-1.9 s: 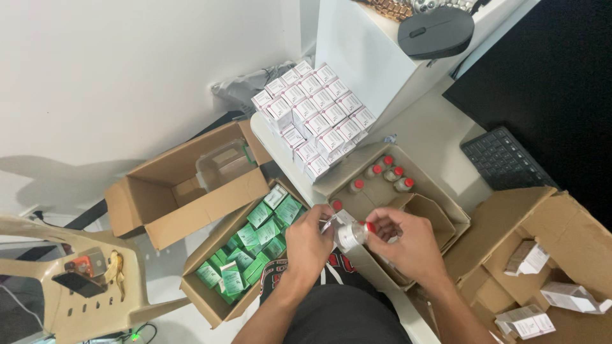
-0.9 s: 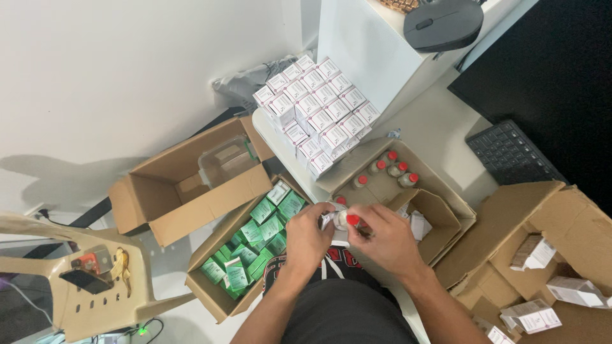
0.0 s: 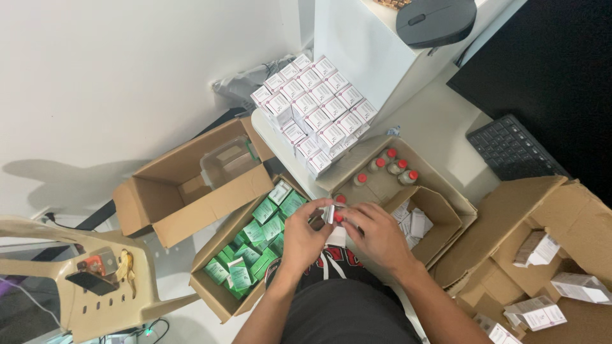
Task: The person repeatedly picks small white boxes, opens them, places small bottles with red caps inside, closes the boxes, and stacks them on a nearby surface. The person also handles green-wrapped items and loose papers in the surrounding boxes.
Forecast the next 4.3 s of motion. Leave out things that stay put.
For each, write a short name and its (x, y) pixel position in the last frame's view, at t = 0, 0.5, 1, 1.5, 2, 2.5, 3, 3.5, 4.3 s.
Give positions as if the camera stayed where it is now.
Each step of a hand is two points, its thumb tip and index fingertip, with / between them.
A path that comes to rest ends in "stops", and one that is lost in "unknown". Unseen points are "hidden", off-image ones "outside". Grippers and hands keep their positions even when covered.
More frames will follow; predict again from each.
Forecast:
small white carton: (332, 217) (333, 215) (333, 210) (353, 243) (389, 282) (439, 328) (397, 301) (301, 177) (282, 104)
red-capped vial: (338, 218) (343, 225) (349, 233) (354, 241) hidden hidden hidden hidden hidden
left hand: (333, 223)/(331, 200) (335, 225)/(331, 202) (328, 209)/(327, 197) (349, 243)/(351, 221) (390, 292)/(384, 257) (432, 336)/(428, 288) (398, 304)/(379, 243) (301, 185)/(293, 166) (285, 109)/(280, 102)
right hand: (343, 225)/(339, 211) (348, 227)/(332, 215) (352, 235)/(333, 208) (353, 254)/(370, 234) (410, 301)/(428, 285) (454, 329)/(455, 321) (413, 324)/(410, 283) (301, 196)/(303, 157) (289, 136)/(301, 112)

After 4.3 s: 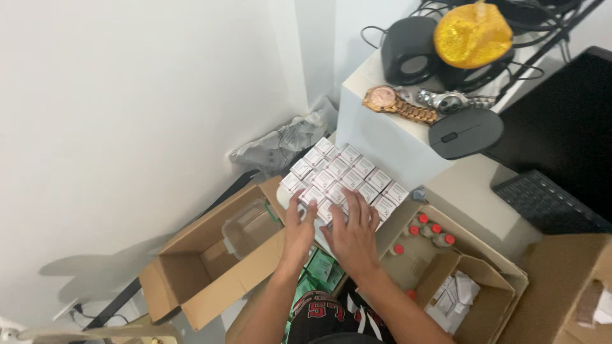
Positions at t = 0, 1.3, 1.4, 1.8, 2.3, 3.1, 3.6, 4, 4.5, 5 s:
small white carton: (312, 199) (323, 210) stops
small white carton: hidden outside outside outside outside (356, 298) (367, 295) (383, 296) (374, 292) (379, 288)
red-capped vial: (411, 302) (411, 302) (411, 302) (411, 302) (411, 302) (412, 287) (412, 277) (413, 333) (377, 296) (382, 292)
left hand: (314, 199)/(305, 187) outside outside outside outside (343, 288)/(347, 279) (352, 285)/(364, 275) (372, 284)/(386, 281) (361, 279)/(374, 273) (364, 276)/(374, 269)
right hand: (322, 230)/(333, 207) outside outside outside outside/(434, 343) (398, 294)/(402, 278) (420, 283)/(422, 274) (423, 339)/(427, 312) (454, 283)/(454, 273) (420, 291)/(419, 289)

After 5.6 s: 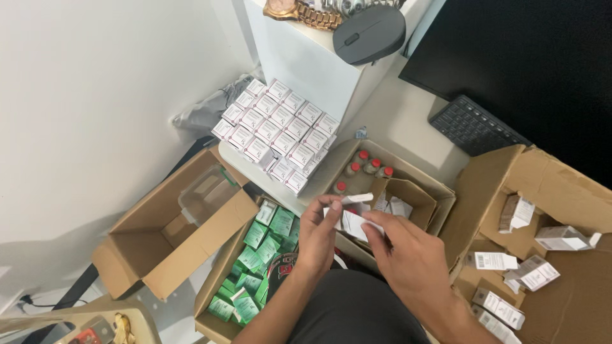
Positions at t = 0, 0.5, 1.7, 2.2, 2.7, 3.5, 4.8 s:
small white carton: (348, 216) (338, 221) (353, 228) (339, 222) (326, 210) (279, 162) (278, 160)
folded paper leaflet: (358, 226) (333, 225) hidden hidden hidden hidden hidden
left hand: (339, 206)/(341, 203) (331, 214)/(337, 209) (333, 228)/(332, 212) (339, 233)/(328, 207) (325, 222)/(314, 199) (266, 174)/(249, 160) (453, 257)/(458, 238)
right hand: (364, 229)/(368, 214) (346, 235)/(351, 220) (362, 245)/(361, 223) (346, 226)/(348, 216) (334, 224)/(331, 209) (275, 176)/(277, 163) (521, 255)/(520, 236)

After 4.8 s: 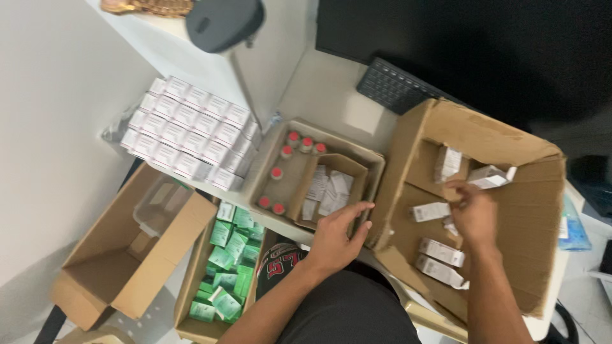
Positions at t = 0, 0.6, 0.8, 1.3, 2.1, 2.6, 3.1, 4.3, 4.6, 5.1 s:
small white carton: (430, 212) (448, 217) (435, 264) (398, 268) (260, 224) (247, 208) (255, 194) (277, 201) stops
folded paper leaflet: hidden hidden hidden hidden hidden hidden hidden hidden (325, 175) (287, 198)
left hand: (368, 224)/(371, 204) (432, 272)/(406, 235) (445, 285)/(432, 252) (408, 288)/(389, 254) (236, 223)/(257, 214) (224, 199)/(236, 196) (234, 187)/(242, 183) (258, 190)/(270, 184) (262, 187)/(274, 185) (263, 190)/(276, 189)
right hand: (453, 204)/(450, 186) (465, 217)/(457, 207) (446, 244)/(433, 242) (413, 258)/(413, 228) (287, 208)/(290, 203) (279, 204)/(283, 198) (281, 202)/(288, 192) (323, 196)/(318, 182) (325, 199)/(319, 185) (315, 212)/(301, 198)

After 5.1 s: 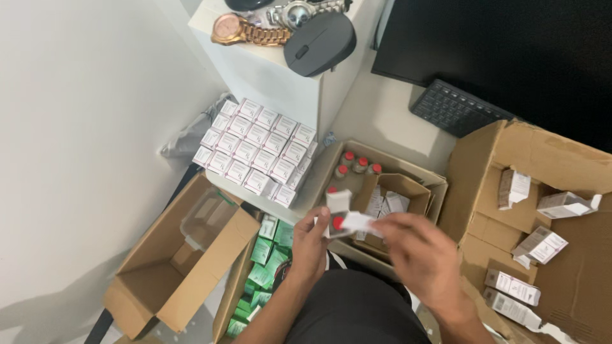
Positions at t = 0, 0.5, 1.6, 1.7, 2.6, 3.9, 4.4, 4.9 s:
small white carton: (338, 220) (338, 229) (332, 222) (335, 226) (325, 231) (282, 194) (274, 182) (274, 182)
folded paper leaflet: (360, 223) (332, 235) (330, 229) (332, 232) hidden hidden hidden hidden
left hand: (324, 211)/(335, 210) (319, 217)/(336, 226) (321, 225)/(332, 213) (322, 226)/(333, 215) (311, 223)/(326, 212) (283, 211)/(247, 187) (275, 200)/(232, 187) (334, 211)/(317, 195)
right hand: (388, 239)/(376, 224) (353, 253)/(328, 237) (342, 245)/(340, 232) (341, 242)/(341, 228) (329, 246)/(322, 231) (281, 209)/(280, 195) (300, 183)/(296, 167) (375, 236)/(371, 227)

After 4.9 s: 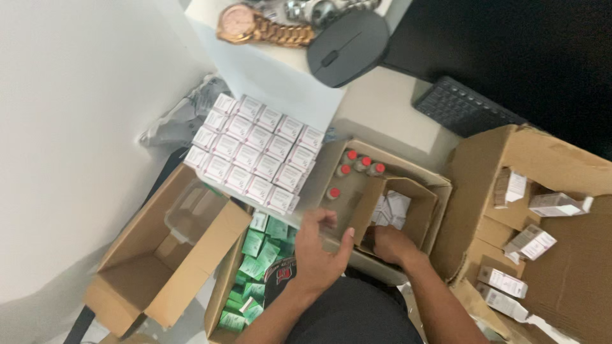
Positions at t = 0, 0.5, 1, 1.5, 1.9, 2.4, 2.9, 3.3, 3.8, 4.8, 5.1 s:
small white carton: (510, 186) (510, 186) (510, 186) (471, 258) (425, 253) (376, 260) (335, 245) (305, 237) (314, 228) (334, 224) (342, 228)
red-capped vial: (333, 194) (333, 194) (333, 194) (333, 194) (333, 194) (333, 194) (333, 194) (333, 194) (342, 200) (340, 240) (347, 244)
folded paper leaflet: hidden hidden hidden hidden hidden hidden hidden hidden hidden (392, 201) (393, 219)
left hand: (349, 229)/(332, 212) (489, 282)/(491, 260) (534, 302)/(532, 285) (564, 300)/(579, 277) (490, 294)/(462, 261) (406, 316)/(383, 263) (333, 272)/(323, 244) (276, 240)/(299, 230) (289, 230)/(307, 222) (321, 221)/(338, 215) (333, 223)/(349, 217)
right hand: (380, 242)/(376, 231) (496, 233)/(496, 213) (496, 207)/(504, 185) (570, 310)/(559, 299) (523, 327)/(524, 306) (403, 316)/(404, 265) (328, 273)/(334, 243) (337, 202)/(336, 186) (352, 210)/(356, 194) (390, 214)/(389, 214) (411, 223)/(415, 210)

